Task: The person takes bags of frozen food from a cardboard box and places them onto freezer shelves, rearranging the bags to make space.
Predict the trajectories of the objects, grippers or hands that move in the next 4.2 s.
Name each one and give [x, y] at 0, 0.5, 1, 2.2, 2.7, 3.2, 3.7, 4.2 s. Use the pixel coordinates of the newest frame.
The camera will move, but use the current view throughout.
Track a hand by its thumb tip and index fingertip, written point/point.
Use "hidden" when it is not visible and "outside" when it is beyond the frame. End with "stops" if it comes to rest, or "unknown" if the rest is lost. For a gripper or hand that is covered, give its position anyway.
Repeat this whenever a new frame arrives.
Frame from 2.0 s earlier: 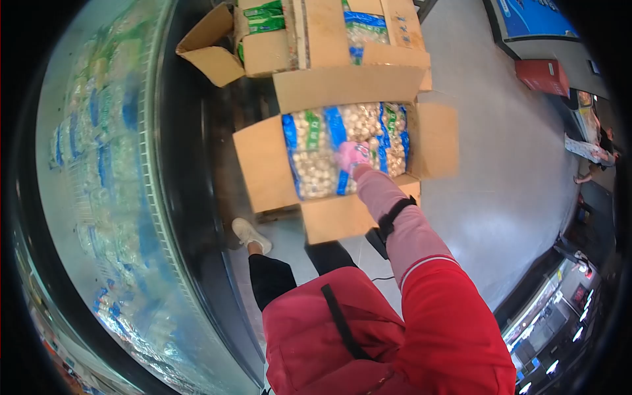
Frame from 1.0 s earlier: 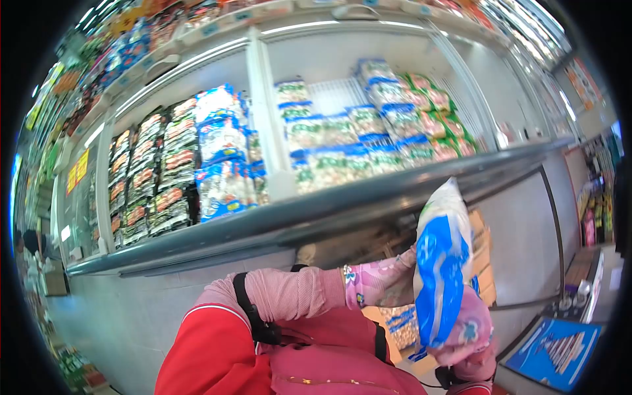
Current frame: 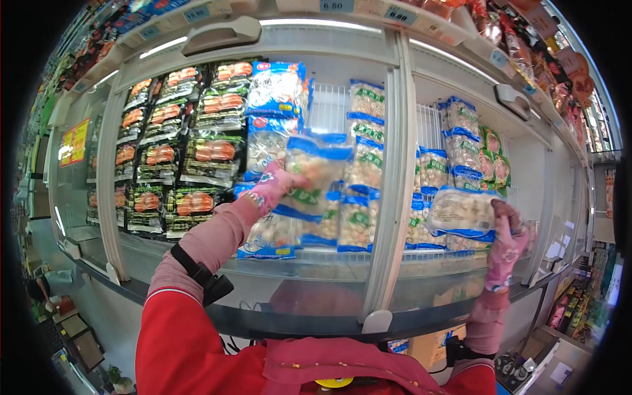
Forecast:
blue-edged bag of pork meatballs: [312, 178] [333, 182] [340, 204] [343, 98] [328, 120] [328, 135] [328, 133] hidden
blue-edged bag of pork meatballs: [462, 214] [431, 217] [430, 216] [439, 206] [409, 217] [407, 221] [402, 212] [426, 161]
left hand: [306, 180]/[299, 159] [328, 172]/[331, 172] [331, 242]/[332, 243] [344, 92]/[338, 89] [342, 130]/[337, 113] [344, 164]/[339, 144] [346, 157]/[339, 135] [416, 167]/[419, 146]
right hand: [502, 212]/[499, 202] [455, 208]/[453, 201] [445, 208]/[443, 202] [436, 206]/[435, 201] [429, 214]/[430, 213] [428, 225]/[429, 221] [434, 203]/[433, 197] [446, 145]/[437, 148]

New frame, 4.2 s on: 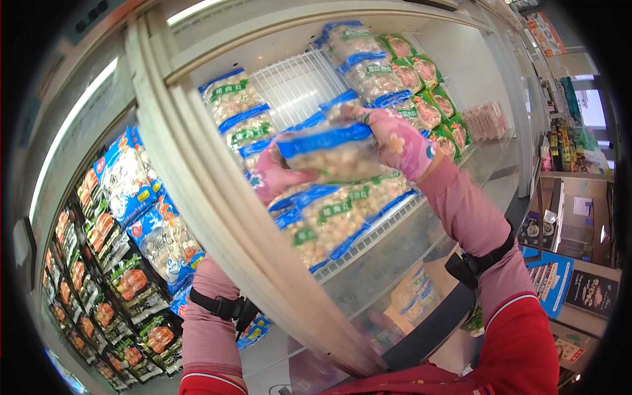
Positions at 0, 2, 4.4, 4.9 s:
blue-edged bag of pork meatballs: [331, 153] [183, 123] hidden hidden
blue-edged bag of pork meatballs: hidden hidden [414, 281] [434, 297]
blue-edged bag of pork meatballs: hidden hidden [406, 299] [428, 311]
left hand: [319, 178]/[308, 135] [185, 142]/[173, 134] [339, 388]/[334, 388] [246, 379]/[221, 367]
right hand: [347, 111]/[336, 118] [411, 243]/[408, 234] [423, 288]/[419, 293] [437, 306]/[433, 312]

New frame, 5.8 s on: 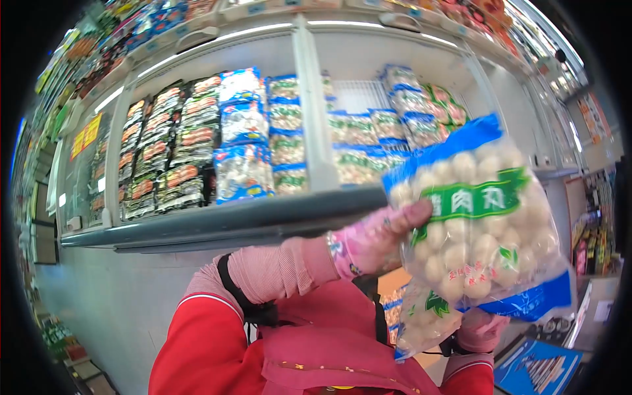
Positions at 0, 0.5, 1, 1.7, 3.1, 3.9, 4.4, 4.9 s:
blue-edged bag of pork meatballs: [479, 219] [246, 96] [306, 168] stops
blue-edged bag of pork meatballs: [430, 318] [387, 173] [391, 98] [311, 118] [288, 138] hidden hidden hidden
left hand: [423, 204]/[449, 212] [239, 93]/[242, 91] [292, 180]/[292, 177] [300, 102]/[321, 109] [300, 141]/[296, 147] [332, 169]/[331, 153] [353, 168]/[349, 148] [345, 166]/[340, 146]
right hand: [454, 296]/[472, 240] [480, 144]/[477, 143] [465, 60]/[472, 72] [326, 103]/[319, 111] [467, 182]/[466, 181] [388, 329]/[384, 328] [416, 325]/[419, 328] [414, 322]/[415, 324]

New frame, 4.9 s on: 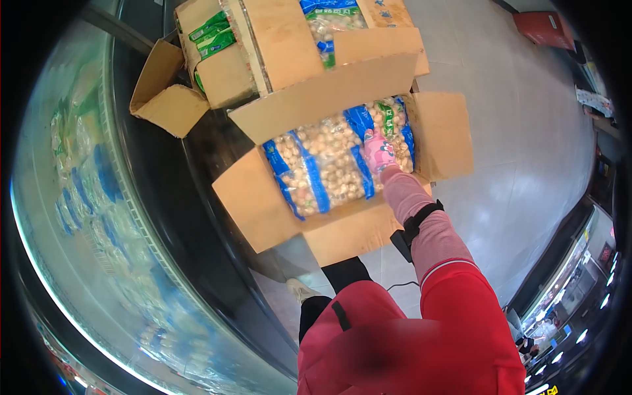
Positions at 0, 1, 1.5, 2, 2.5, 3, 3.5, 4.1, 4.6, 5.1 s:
blue-edged bag of pork meatballs: [385, 120] [383, 124] [373, 124] [377, 170] hidden outside [153, 369] [143, 359] [139, 332] [139, 333]
blue-edged bag of pork meatballs: [385, 166] [379, 170] [377, 171] [380, 201] hidden outside outside [130, 390] [137, 367] [115, 391]
right hand: [365, 141]/[373, 132] [392, 148]/[391, 143] [365, 152]/[367, 150] [394, 182]/[390, 179] unknown

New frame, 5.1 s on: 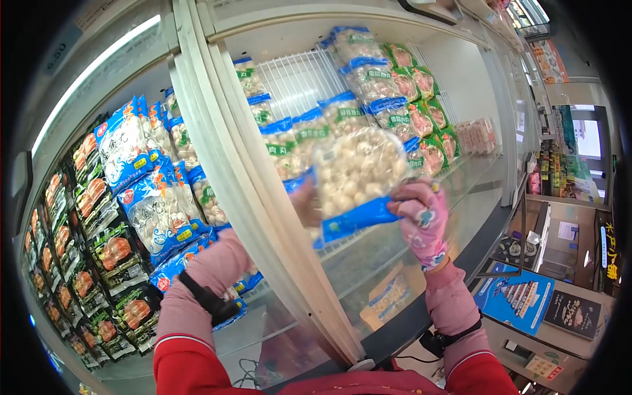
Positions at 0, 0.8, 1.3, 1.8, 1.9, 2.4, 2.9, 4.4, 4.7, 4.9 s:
blue-edged bag of pork meatballs: [359, 180] [368, 201] [300, 195] [196, 94] [190, 96] [187, 95] stops
blue-edged bag of pork meatballs: [318, 205] [318, 205] [318, 205] [318, 205] [318, 205] [318, 205] [318, 205] hidden [308, 216] [267, 193]
left hand: [305, 179]/[332, 184] [334, 197]/[341, 199] [303, 211]/[305, 202] [186, 101]/[178, 97] [187, 104]/[172, 96] [203, 126]/[199, 113] [314, 216]/[304, 215] [277, 266]/[264, 234] [262, 269]/[261, 241] [255, 277]/[252, 259]
right hand: [400, 212]/[395, 210] [408, 182]/[396, 178] [393, 182]/[381, 177] [377, 181]/[375, 175] [377, 183]/[376, 176] [395, 184]/[391, 171] [447, 186]/[440, 168] [309, 234]/[314, 218] [327, 228]/[323, 214] [297, 208]/[289, 193]

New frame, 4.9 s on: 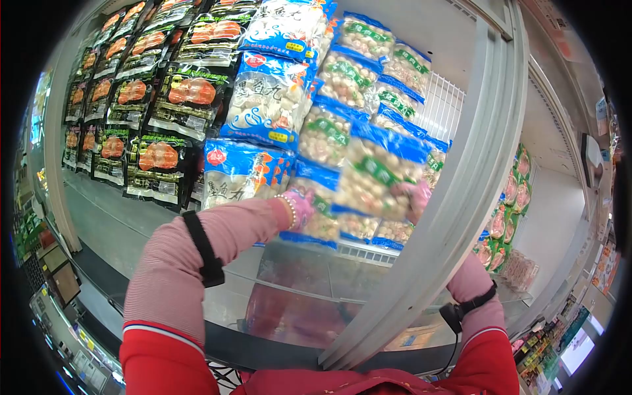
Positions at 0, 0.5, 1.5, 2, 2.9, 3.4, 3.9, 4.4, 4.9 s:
blue-edged bag of pork meatballs: [381, 173] [342, 132] [365, 142] stops
blue-edged bag of pork meatballs: [397, 124] [389, 110] [368, 78] [394, 80] [383, 86] stops
blue-edged bag of pork meatballs: [397, 101] [397, 101] [397, 101] [396, 107] [427, 53] [395, 43] stops
blue-edged bag of pork meatballs: hidden hidden [424, 157] [424, 157] [424, 157] [407, 160] [409, 162] [397, 160] [382, 210]
left hand: [300, 226]/[311, 209] [343, 154]/[358, 126] [348, 177]/[356, 136] [384, 127]/[399, 107] [363, 121]/[375, 95] [360, 122]/[376, 94] [342, 138]/[359, 113] [363, 174]/[373, 157] [370, 205]/[392, 165]
right hand: [395, 206]/[397, 189] [394, 163]/[402, 155] [371, 100]/[382, 92] [408, 117]/[419, 117] [444, 58]/[442, 50] [407, 164]/[407, 159] [409, 176]/[407, 174] [384, 170]/[390, 178] [384, 233]/[381, 214]

